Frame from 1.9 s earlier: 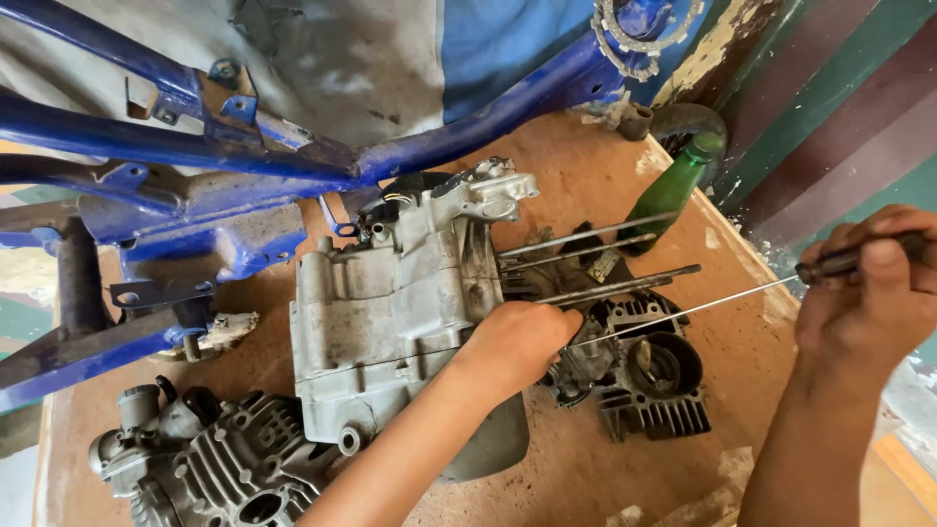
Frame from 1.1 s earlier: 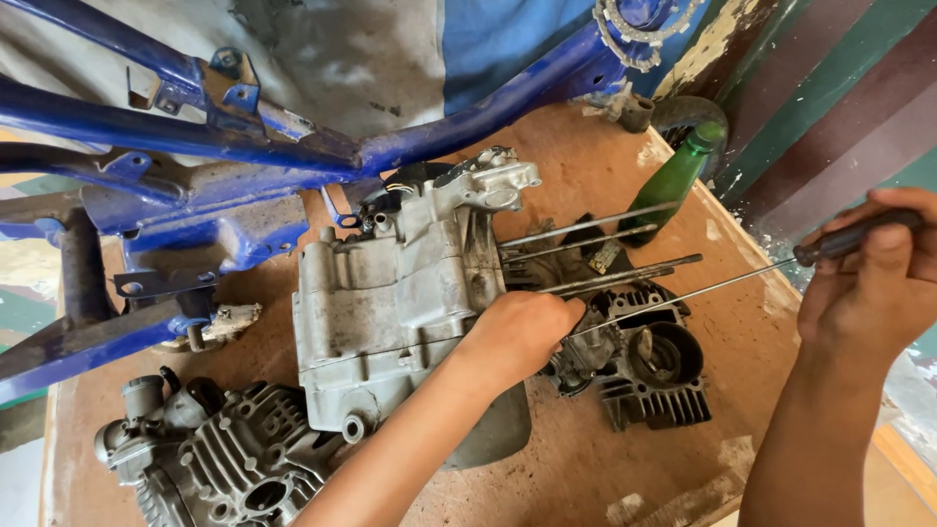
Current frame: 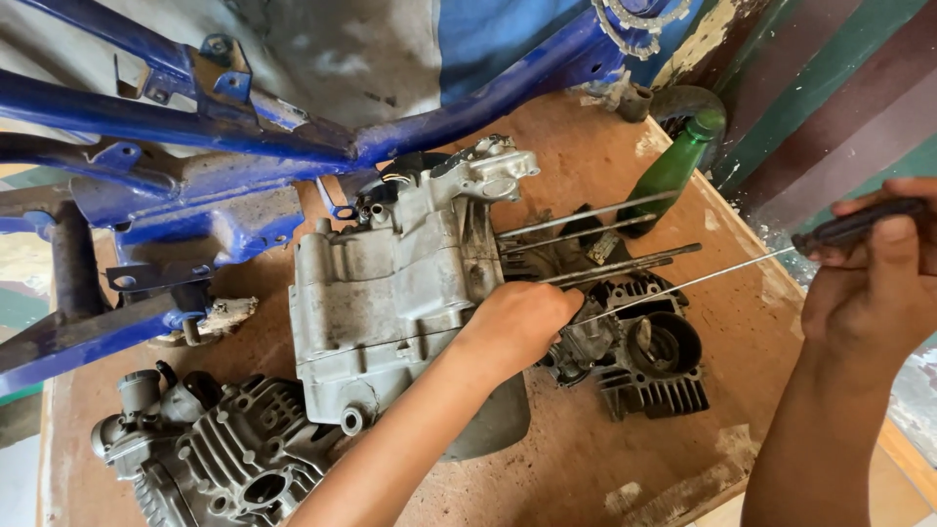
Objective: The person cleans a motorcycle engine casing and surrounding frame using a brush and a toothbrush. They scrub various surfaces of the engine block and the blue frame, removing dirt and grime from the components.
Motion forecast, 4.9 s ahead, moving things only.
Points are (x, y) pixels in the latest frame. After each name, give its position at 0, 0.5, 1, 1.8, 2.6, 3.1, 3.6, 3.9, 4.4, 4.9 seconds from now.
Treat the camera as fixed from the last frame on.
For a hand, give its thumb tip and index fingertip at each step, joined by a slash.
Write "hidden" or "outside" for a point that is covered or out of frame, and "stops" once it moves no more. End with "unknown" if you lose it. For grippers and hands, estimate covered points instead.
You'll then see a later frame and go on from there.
long screwdriver with dark handle: (753, 261) (750, 260) (752, 263) (753, 266) (787, 268) (745, 322) (702, 313) (698, 320) (724, 336) (724, 336)
grey engine crankcase with long studs: (416, 290) (415, 289) (415, 287) (413, 289) (414, 288) (413, 293) (423, 294) (428, 293) (428, 306) (425, 303)
left hand: (545, 325)/(554, 313) (542, 319)/(553, 311) (544, 322)/(552, 311) (541, 320)/(550, 311) (544, 326)/(550, 311) (538, 326)/(546, 315) (554, 337)/(564, 321) (483, 333)/(506, 324) (480, 328)/(421, 255) (468, 310)/(408, 239)
right hand: (901, 219)/(905, 189) (925, 224)/(907, 162) (907, 227)/(906, 172) (870, 220)/(888, 196) outside/(919, 203) (764, 227)/(754, 219) (687, 247)/(690, 230) (686, 256)/(688, 239) (675, 257)/(645, 240) (640, 279)/(636, 267)

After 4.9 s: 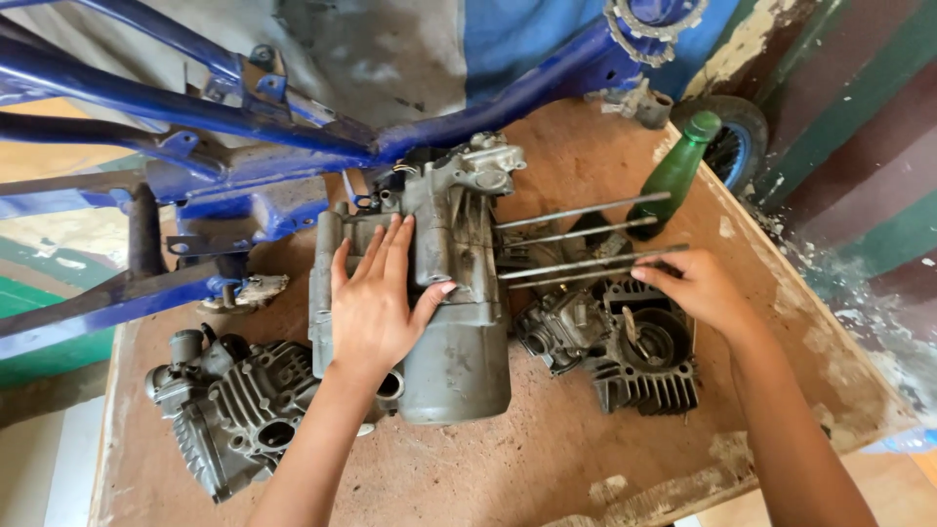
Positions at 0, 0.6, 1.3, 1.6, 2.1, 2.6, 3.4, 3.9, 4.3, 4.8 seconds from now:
paintbrush with black bristles: (612, 247) (612, 247) (612, 247) (612, 247) (612, 247) (613, 247) (663, 192) (689, 154) (543, 213) (538, 190)
left hand: (456, 284)/(407, 219) (437, 287)/(401, 217) (433, 283)/(394, 219) (433, 282)/(394, 222) (436, 289)/(399, 222) (437, 286)/(400, 219) (433, 281)/(394, 221) (433, 281)/(395, 223) (437, 284)/(398, 220) (414, 205)/(411, 150)
right hand: (639, 277)/(636, 265) (638, 297)/(632, 296) (654, 289)/(632, 280) (676, 258)/(671, 248) (679, 268)/(681, 252) (684, 289)/(665, 261) (722, 205)/(729, 190) (784, 149)/(800, 122) (565, 216)/(561, 199) (560, 166)/(547, 163)

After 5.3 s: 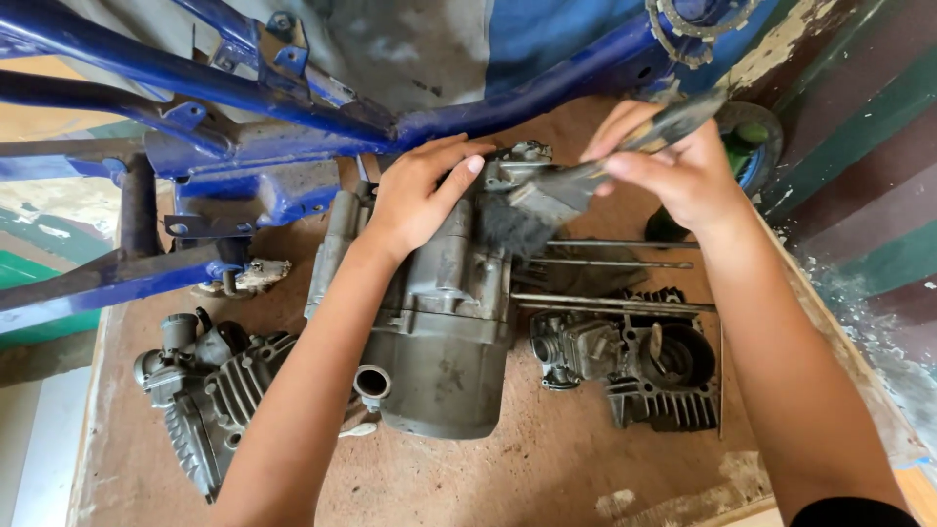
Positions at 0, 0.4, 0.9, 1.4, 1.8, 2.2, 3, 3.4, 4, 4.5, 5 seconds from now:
paintbrush with black bristles: (590, 179) (593, 178) (564, 241) (587, 214) (586, 211) (588, 201) (653, 140) (626, 141) (603, 141) (607, 121) (642, 47)
right hand: (610, 159)/(597, 149) (617, 155)/(610, 147) (578, 227)/(567, 231) (610, 193)/(594, 191) (617, 195)/(602, 187) (622, 182)/(609, 175) (677, 97)/(687, 82) (633, 112)/(627, 116) (612, 121)/(610, 117) (632, 106)/(628, 97) outside

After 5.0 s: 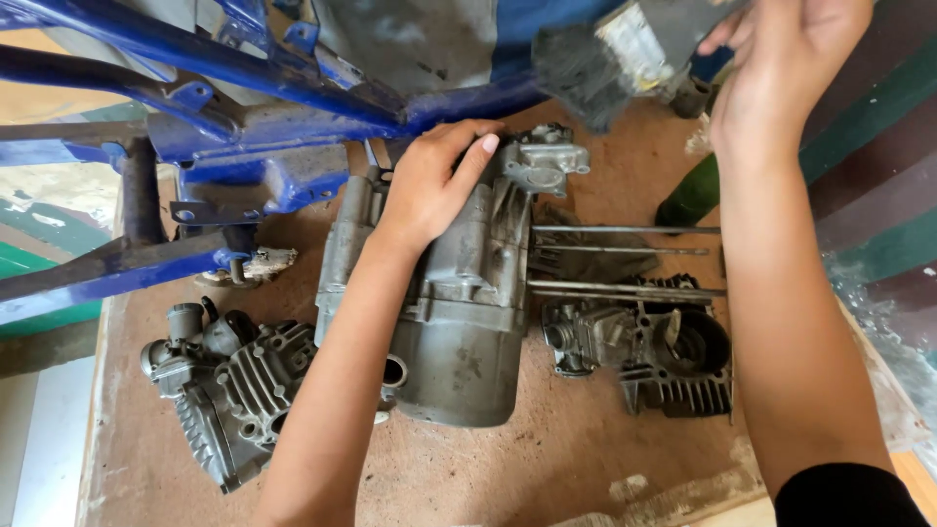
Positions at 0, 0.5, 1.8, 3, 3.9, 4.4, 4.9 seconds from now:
grey engine crankcase with long studs: (444, 277) (436, 278) (450, 288) (444, 298) (448, 287) stops
paintbrush with black bristles: (676, 26) (610, 18) (595, 78) (561, 65) (674, 43) (626, 68) (590, 105)
left hand: (491, 143)/(497, 126) (450, 112)/(463, 110) (480, 149)/(459, 130) (460, 150)/(458, 152) (464, 144)/(467, 142) stops
right hand: outside outside (632, 4)/outside (586, 16)/outside outside outside (580, 38)/(585, 37)

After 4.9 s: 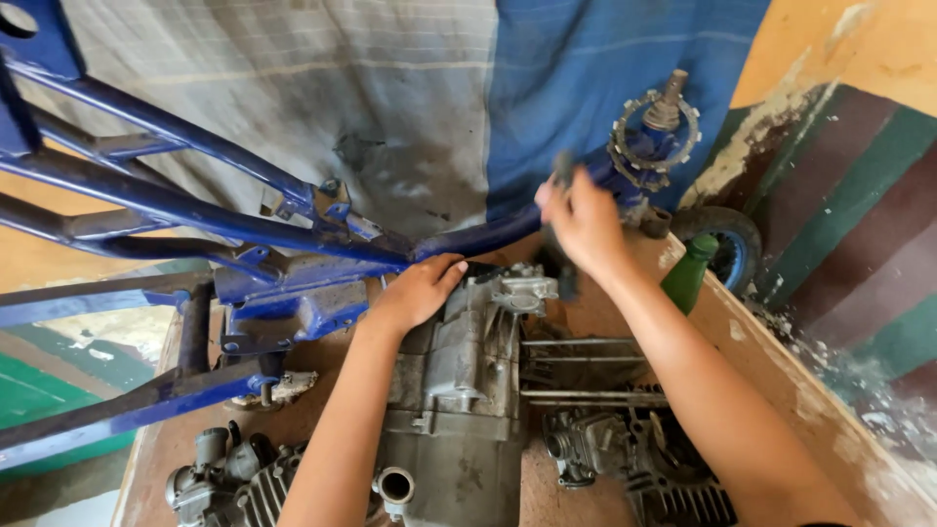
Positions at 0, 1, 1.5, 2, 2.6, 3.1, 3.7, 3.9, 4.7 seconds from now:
paintbrush with black bristles: (558, 234) (585, 252) (560, 266) (565, 262) (583, 231) (587, 277) (586, 289) (573, 305) (576, 309)
right hand: (544, 188)/(548, 186) (579, 209)/(598, 204) (556, 225)/(569, 216) (564, 218)/(567, 226) (610, 190)/(624, 191) (620, 258)/(615, 254) (590, 285)/(592, 278) (569, 304)/(584, 298) (576, 307)/(597, 307)

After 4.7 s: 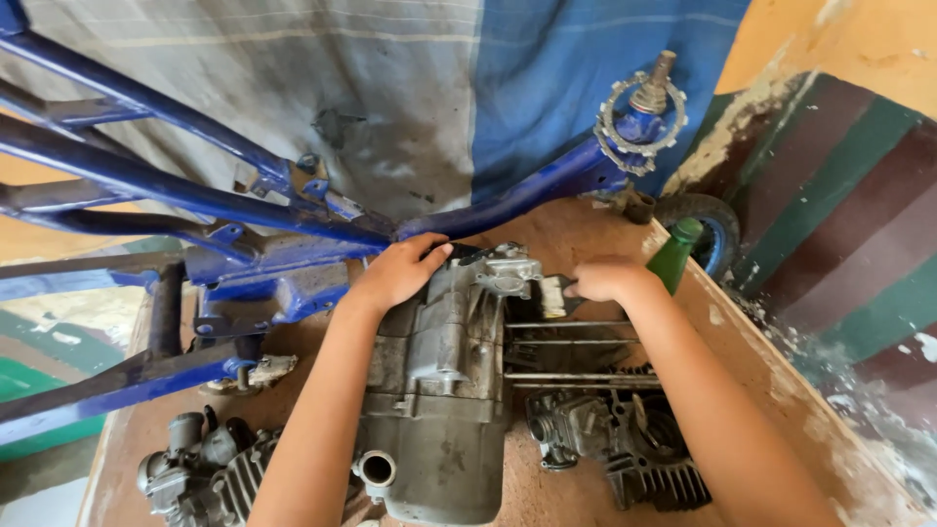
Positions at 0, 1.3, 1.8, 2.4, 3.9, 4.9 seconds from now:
paintbrush with black bristles: (565, 294) (572, 282) (569, 301) (568, 301) (564, 311) (518, 327)
left hand: (444, 249)/(447, 243) (447, 247)/(445, 242) (447, 247)/(448, 241) (449, 246)/(450, 241) (451, 249)/(449, 234) (322, 375)/(312, 352)
right hand: (565, 292)/(586, 292) (564, 276)/(593, 284) (573, 306)/(594, 310) (570, 301)/(592, 296) (589, 333)/(578, 301) (527, 379)/(518, 366)

